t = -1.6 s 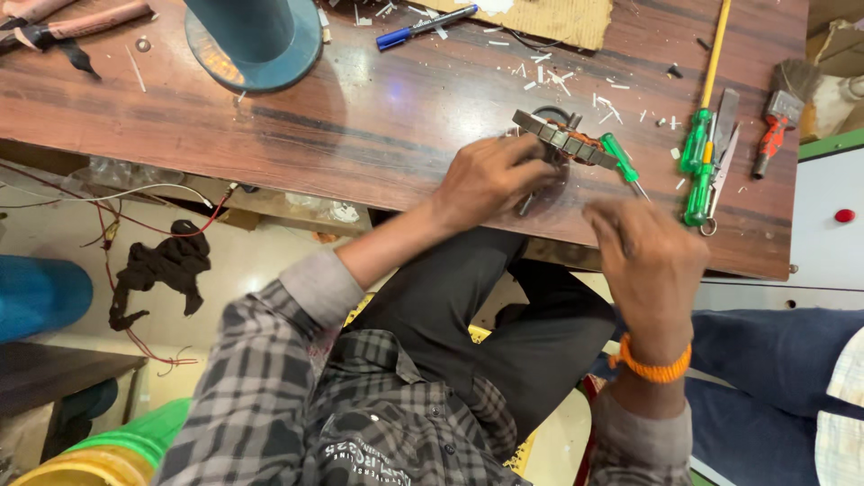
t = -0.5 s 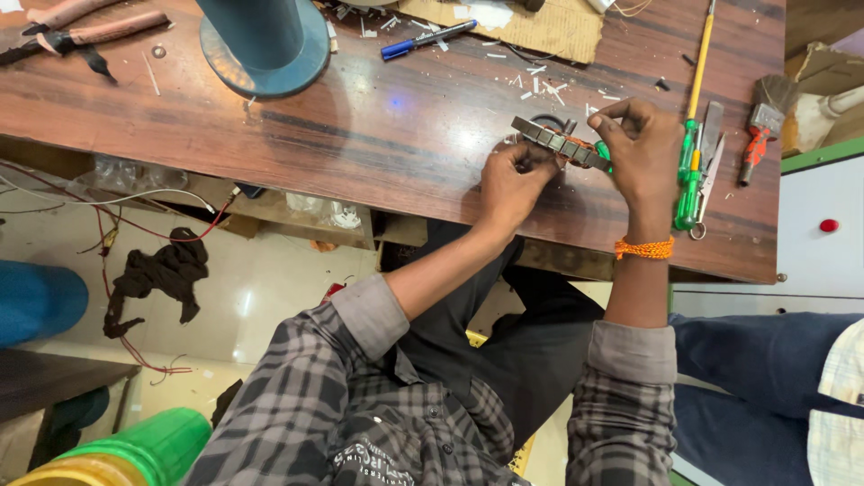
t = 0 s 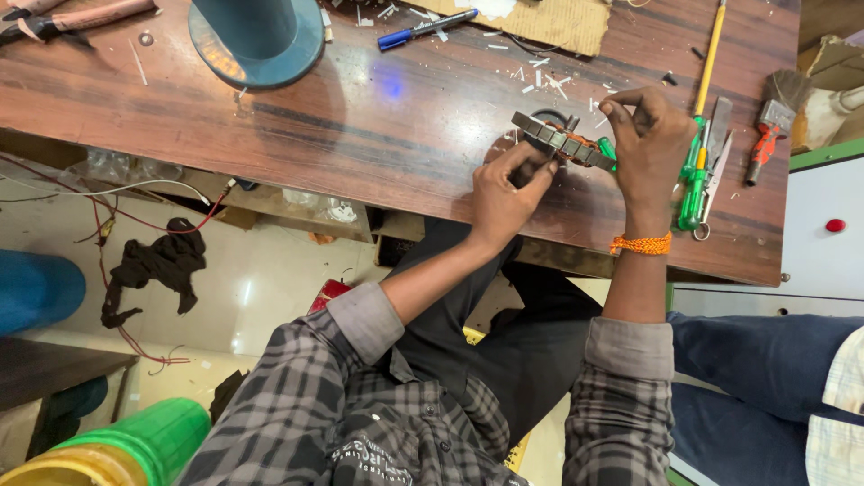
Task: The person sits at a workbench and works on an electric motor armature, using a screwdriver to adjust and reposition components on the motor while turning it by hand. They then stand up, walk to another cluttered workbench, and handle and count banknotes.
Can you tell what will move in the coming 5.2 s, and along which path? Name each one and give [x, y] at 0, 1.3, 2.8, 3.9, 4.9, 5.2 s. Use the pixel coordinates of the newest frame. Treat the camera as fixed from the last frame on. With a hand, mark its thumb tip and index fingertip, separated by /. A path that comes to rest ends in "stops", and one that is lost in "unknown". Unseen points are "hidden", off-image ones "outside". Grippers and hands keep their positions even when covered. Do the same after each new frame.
left hand: [552, 164]/[541, 166] [545, 175]/[573, 171] [566, 168]/[615, 115] [531, 192]/[550, 177] [564, 175]/[565, 152] [570, 166]/[627, 104]
right hand: [608, 102]/[615, 103] [546, 214]/[558, 218] [672, 163]/[665, 162] [580, 238]/[583, 229] [626, 128]/[633, 128] [663, 146]/[665, 145]

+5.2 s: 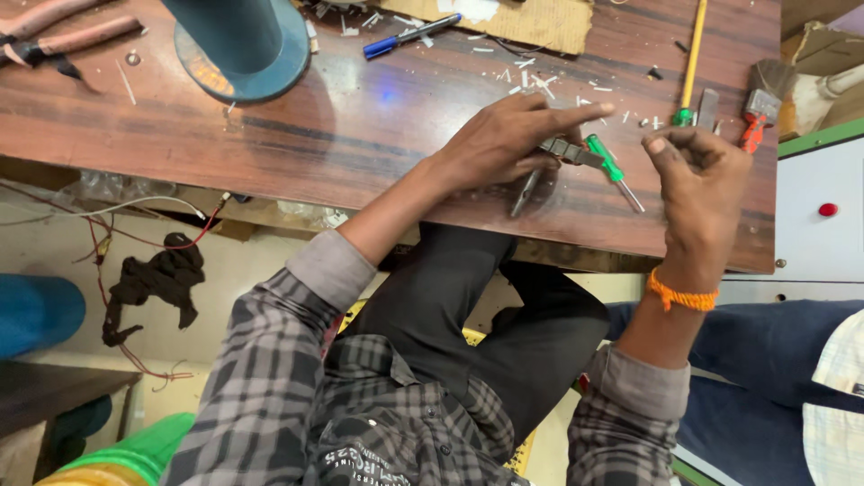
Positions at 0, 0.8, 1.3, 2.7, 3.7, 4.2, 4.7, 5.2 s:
left hand: [559, 164]/[611, 102] [551, 165]/[581, 86] [533, 177]/[570, 171] [536, 170]/[532, 180] [546, 170]/[585, 99] [536, 179]/[553, 168] [532, 186]/[537, 175] [541, 169]/[540, 171]
right hand: [650, 141]/[652, 139] [580, 198]/[580, 191] [544, 219]/[543, 206] [559, 114]/[560, 112] [595, 188]/[596, 182] [541, 213]/[544, 209] [593, 221]/[596, 213] [589, 111]/[591, 106]

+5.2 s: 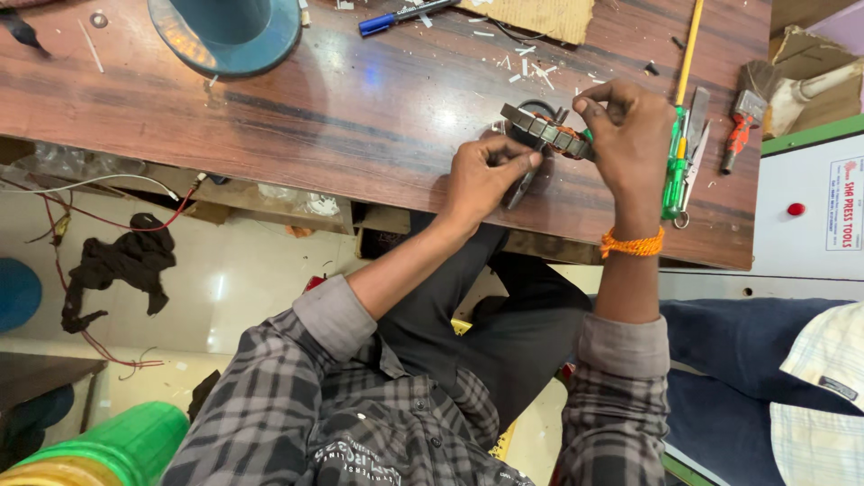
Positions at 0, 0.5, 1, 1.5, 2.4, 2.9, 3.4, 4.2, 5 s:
left hand: [535, 160]/[533, 161] [556, 168]/[587, 117] [543, 158]/[582, 98] [522, 180]/[539, 165] [549, 151]/[543, 149] [556, 145]/[600, 75] [542, 156]/[583, 91] [520, 169]/[555, 160] [536, 176]/[532, 162]
right hand: [586, 102]/[587, 97] [632, 130]/[634, 130] [549, 202]/[553, 200] [559, 232]/[559, 219] [602, 116]/[609, 112] [635, 135]/[637, 127] [582, 170]/[586, 165] [535, 191]/[536, 186] [580, 173]/[587, 175]

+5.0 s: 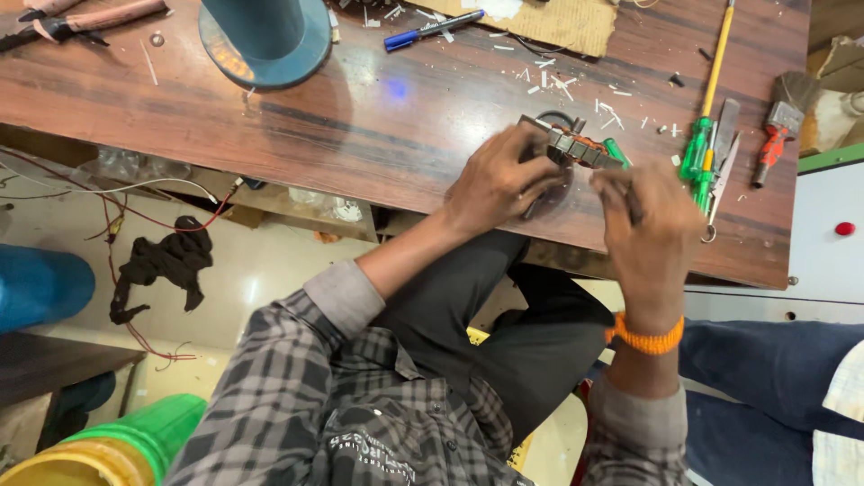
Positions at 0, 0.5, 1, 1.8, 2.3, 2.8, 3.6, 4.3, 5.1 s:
left hand: [555, 185]/[551, 171] [566, 161]/[557, 159] [581, 165]/[622, 107] [546, 183]/[568, 177] [558, 178]/[555, 172] [572, 164]/[561, 162] [568, 172]/[615, 120] [558, 191]/[558, 180] [577, 166]/[574, 139]
right hand: [598, 182]/[605, 185] [609, 119]/[615, 115] [656, 139]/[657, 139] [564, 225]/[564, 217] [596, 128]/[604, 123] [630, 122]/[638, 121] [575, 191]/[582, 188] [616, 191]/[624, 188] [650, 119]/[654, 121]

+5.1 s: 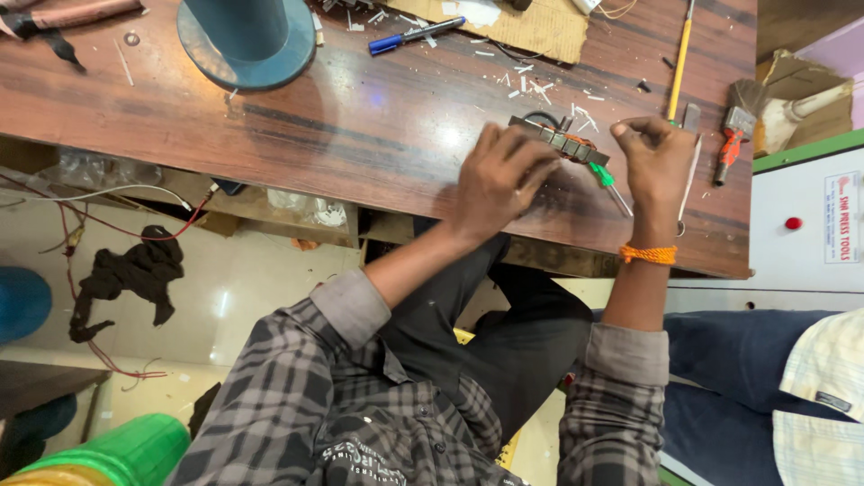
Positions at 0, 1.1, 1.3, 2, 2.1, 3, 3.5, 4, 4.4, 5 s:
left hand: [555, 167]/[552, 141] [537, 181]/[545, 171] [540, 185]/[541, 174] [552, 181]/[544, 177] [551, 177]/[542, 173] [567, 162]/[617, 105] [545, 164]/[596, 162] [544, 174]/[559, 172] [545, 170]/[553, 166] [547, 175]/[544, 163]
right hand: [620, 124]/[623, 125] [583, 227]/[590, 222] [593, 199]/[600, 200] [583, 127]/[589, 127] [581, 124]/[584, 122] [653, 151]/[651, 146] [553, 207]/[555, 202] [518, 266]/[523, 263] [493, 324]/[492, 326] [699, 142]/[675, 162]

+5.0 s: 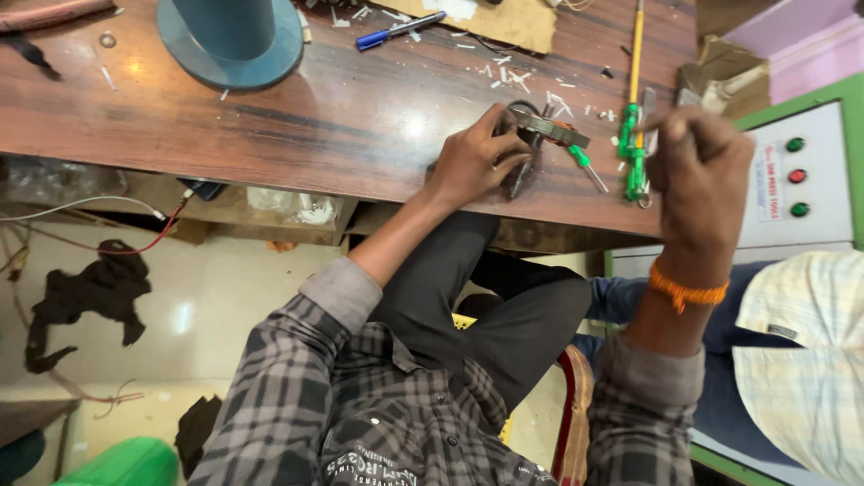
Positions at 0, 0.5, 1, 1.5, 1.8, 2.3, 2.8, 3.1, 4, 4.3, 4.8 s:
motor armature with copper windings: [545, 128] [535, 140] [528, 138] [528, 142] [540, 141] [535, 142] [526, 135] [520, 133] [526, 136] [538, 140] [535, 139]
left hand: [528, 160]/[525, 149] [505, 200]/[520, 187] [515, 172]/[512, 166] [522, 158]/[518, 162] [537, 165]/[566, 116] [511, 155]/[557, 131] [509, 183]/[518, 170] [516, 168]/[513, 162] [517, 155]/[513, 153] [528, 157]/[570, 112] [519, 173]/[541, 158]
right hand: [667, 123]/[645, 142] [568, 221]/[572, 195] [562, 161]/[569, 166] [557, 119]/[559, 118] [602, 128]/[599, 132] [517, 189]/[522, 186] [556, 204]/[556, 197] [544, 126]/[552, 122] [555, 121]/[560, 118] [586, 154]/[584, 151] [531, 196]/[536, 194]

